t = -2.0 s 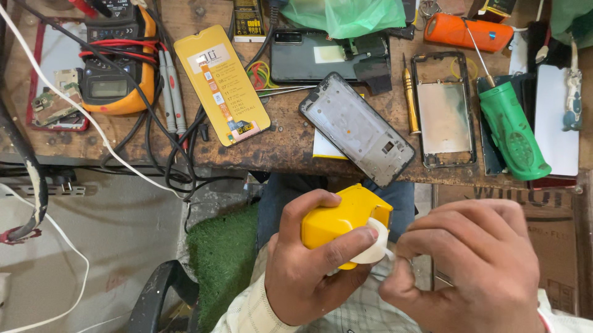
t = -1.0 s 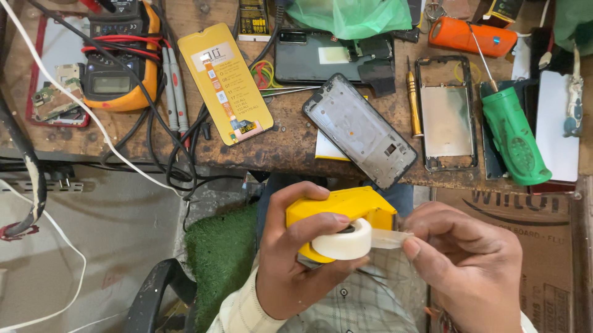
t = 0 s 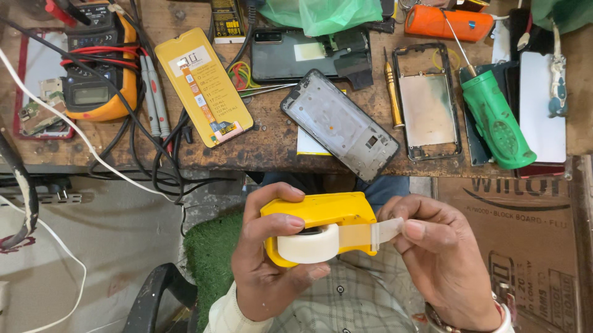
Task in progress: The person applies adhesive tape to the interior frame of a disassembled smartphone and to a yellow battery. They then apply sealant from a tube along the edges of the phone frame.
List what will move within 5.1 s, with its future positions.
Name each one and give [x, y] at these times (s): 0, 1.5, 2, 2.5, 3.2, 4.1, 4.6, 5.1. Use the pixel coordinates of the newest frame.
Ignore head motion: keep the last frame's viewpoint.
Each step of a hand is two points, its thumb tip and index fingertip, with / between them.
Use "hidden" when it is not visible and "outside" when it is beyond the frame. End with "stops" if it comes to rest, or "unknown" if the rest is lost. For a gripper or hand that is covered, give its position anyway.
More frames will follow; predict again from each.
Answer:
yellow tape dispenser: [320, 228] [452, 132] [441, 112] stops
small piece of translucent white tape: hidden [559, 141] [511, 150] [406, 238] [373, 227] [370, 249] [377, 259] [412, 187]
left hand: [329, 268]/[294, 223] [319, 196]/[302, 163] [320, 203]/[320, 190] [378, 239]/[383, 233] [365, 255]/[360, 231] [358, 279]/[358, 253] [353, 291]/[358, 265] [338, 219]/[327, 190]
right hand: [412, 224]/[396, 224] [433, 163]/[545, 145] [454, 185]/[504, 160] [465, 273]/[417, 246] [408, 238]/[370, 222] [400, 243]/[366, 244] [400, 256]/[363, 247] [413, 199]/[420, 186]

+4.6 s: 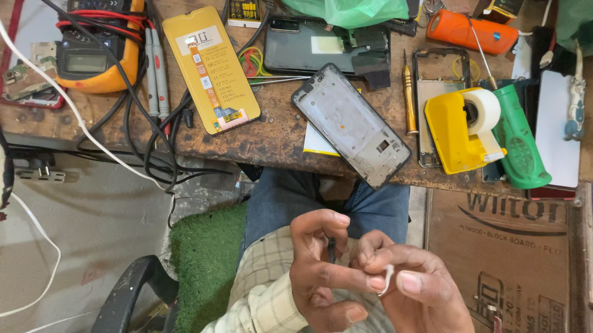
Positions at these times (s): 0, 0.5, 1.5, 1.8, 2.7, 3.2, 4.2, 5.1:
yellow tape dispenser: [462, 130] [462, 130] [462, 130] [462, 130] [462, 130] [462, 130] hidden [502, 139]
grey phone frame with black rim: [350, 126] [350, 126] [349, 158] [354, 183] [381, 200] [379, 211] [465, 109] [443, 103]
small piece of translucent white tape: [387, 278] [428, 206] [424, 198] [350, 267] [352, 239] [350, 238] [440, 130] [427, 124]
left hand: [360, 311]/[369, 283] [346, 232]/[337, 201] [289, 158]/[358, 133] [292, 176]/[371, 157] [346, 236]/[354, 188] [331, 196]/[392, 190] [416, 88]/[497, 97] [401, 86]/[467, 81]
right hand: [412, 277]/[372, 264] [429, 218]/[436, 206] [341, 240]/[432, 208] [355, 277]/[363, 252] [352, 251]/[366, 232] [385, 228]/[420, 206] [517, 140]/[499, 147] [519, 162]/[505, 169]

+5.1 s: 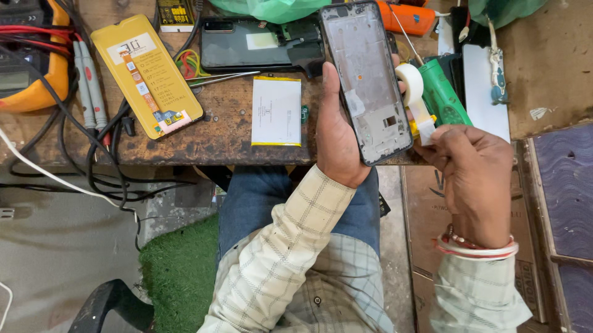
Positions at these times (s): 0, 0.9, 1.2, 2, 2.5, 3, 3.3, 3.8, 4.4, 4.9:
yellow tape dispenser: [414, 104] [425, 109] [389, 102] stops
grey phone frame with black rim: [366, 82] [366, 81] [371, 89] [390, 188] [395, 198] [405, 216] [405, 211] [402, 201] [394, 193] [395, 194]
small piece of translucent white tape: [354, 103] [353, 101] [357, 106] [357, 219] [360, 227] [374, 237] [369, 238] stops
small piece of translucent white tape: hidden [455, 152] [489, 173] [418, 277] [416, 289] [415, 292] [452, 284] [436, 213] [379, 192] [376, 188]
left hand: [322, 70]/[380, 58] [320, 64]/[383, 54] [327, 66]/[392, 60] [424, 273]/[417, 148] [420, 272]/[416, 160] [423, 280]/[431, 183] [417, 267]/[428, 185] [342, 183]/[421, 177] [344, 192]/[411, 171] [346, 199]/[407, 167]
right hand: [446, 128]/[436, 136] [467, 161]/[456, 157] [495, 184]/[483, 178] [406, 251]/[433, 257] [405, 272]/[435, 271] [410, 287]/[438, 277] [443, 280]/[472, 275] [445, 224]/[462, 213] [388, 203]/[398, 187] [384, 199]/[395, 184]

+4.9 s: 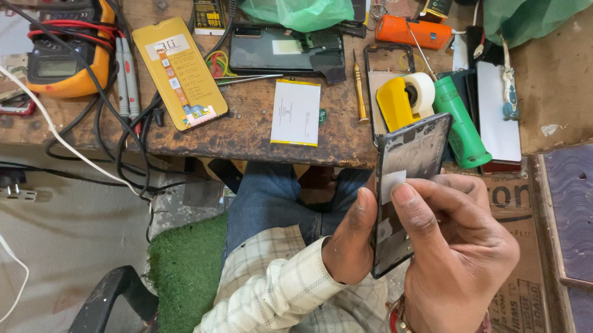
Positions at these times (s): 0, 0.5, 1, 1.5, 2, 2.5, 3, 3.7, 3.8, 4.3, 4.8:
yellow tape dispenser: [404, 104] [404, 104] [404, 104] [404, 104] [404, 104] [404, 104] [404, 104] [430, 108] [431, 110] [432, 107] [437, 112]
grey phone frame with black rim: [410, 192] [412, 193] [412, 193] [412, 194] [407, 195] [347, 136] [382, 96] [379, 95] [377, 94] [377, 98] [383, 115]
small piece of translucent white tape: [384, 229] [387, 231] [388, 232] [385, 232] [374, 230] [332, 165] [366, 115] [364, 113] [363, 113] [363, 118] [365, 154]
small piece of translucent white tape: [393, 185] [394, 187] [394, 184] [392, 181] [381, 183] [322, 122] [360, 66] [355, 65] [355, 65] [355, 68] [357, 100]
small piece of translucent white tape: hidden hidden hidden hidden hidden hidden hidden [438, 141] [434, 142] [443, 146] [415, 142]
left hand: [365, 192]/[421, 171] [364, 195]/[414, 165] [362, 195]/[411, 163] [365, 196]/[417, 171] [362, 190]/[424, 180] [296, 121]/[366, 100] [339, 75]/[405, 77] [334, 74]/[398, 62] [334, 74]/[395, 64] [333, 73]/[396, 72] [332, 107]/[400, 81]
right hand: [400, 195]/[410, 182] [397, 197]/[412, 184] [395, 194]/[414, 183] [394, 191]/[435, 182] [393, 181]/[468, 155] [476, 129]/[458, 131] [437, 118]/[429, 128] [451, 129]/[441, 134] [446, 136]/[437, 140] [455, 149]/[448, 147] [426, 147]/[427, 140]

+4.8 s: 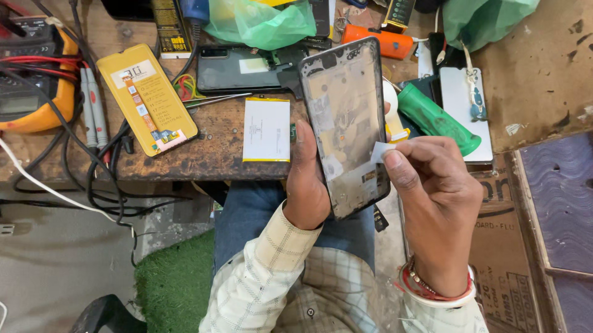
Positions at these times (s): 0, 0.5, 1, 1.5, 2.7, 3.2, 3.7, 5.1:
grey phone frame with black rim: [347, 128] [350, 131] [351, 136] [357, 148] [356, 97] [348, 99] [351, 103] [387, 134]
small piece of translucent white tape: [332, 167] [335, 172] [334, 178] [339, 186] [343, 121] [336, 119] [338, 123] [362, 171]
small piece of translucent white tape: [320, 115] [326, 122] [324, 128] [328, 135] [333, 71] [326, 72] [330, 74] [364, 112]
small piece of translucent white tape: [381, 153] [380, 151] [381, 155] [392, 170] [381, 109] [374, 109] [376, 112] [410, 152]
small piece of translucent white tape: hidden hidden hidden hidden hidden [399, 141] [416, 145] [420, 95]
left hand: [293, 124]/[362, 93] [297, 128]/[367, 101] [295, 133]/[370, 110] [298, 138]/[376, 121] [314, 81]/[377, 72] [306, 81]/[372, 80] [310, 82]/[366, 69] [341, 117]/[394, 91]
right hand: [391, 157]/[392, 150] [382, 155]/[394, 142] [383, 162]/[443, 144] [396, 179]/[438, 154] [415, 119]/[408, 125] [415, 136]/[408, 142] [424, 152]/[420, 152] [435, 96]/[430, 94]

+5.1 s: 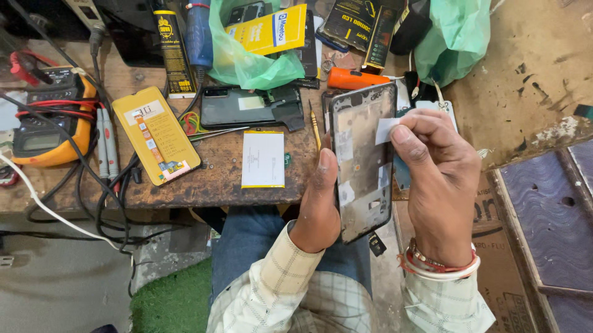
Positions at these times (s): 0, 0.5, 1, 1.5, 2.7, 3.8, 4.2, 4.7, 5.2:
grey phone frame with black rim: [363, 162] [367, 164] [359, 170] [368, 187] [226, 189] [229, 133] stops
yellow-backed replacement screen with flex cable: [156, 136] [156, 136] [156, 136] [156, 136] [156, 136] [156, 136] [149, 138] [129, 138] [120, 152]
small piece of translucent white tape: [346, 193] [348, 198] [340, 203] [338, 218] [225, 214] hidden hidden hidden hidden
small piece of translucent white tape: [344, 145] [347, 151] [336, 157] [342, 172] [198, 180] hidden hidden hidden hidden
small piece of translucent white tape: [384, 176] [389, 180] [385, 186] [390, 208] [249, 183] hidden hidden hidden hidden
small piece of translucent white tape: [386, 130] [394, 129] [387, 134] [398, 153] [220, 149] hidden hidden hidden hidden
left hand: [324, 149]/[367, 127] [325, 156]/[371, 130] [316, 161]/[361, 141] [318, 171]/[377, 162] [176, 196]/[221, 158] [185, 157]/[86, 135] [162, 156]/[67, 127] [144, 154]/[35, 124] [109, 190]/outside
right hand: [397, 131]/[394, 129] [396, 137]/[405, 132] [391, 142]/[453, 108] [402, 151]/[412, 126] [250, 262]/[300, 186] [245, 166]/[262, 105] [232, 172]/[254, 117] [219, 178]/[231, 138] [219, 171]/[236, 135]

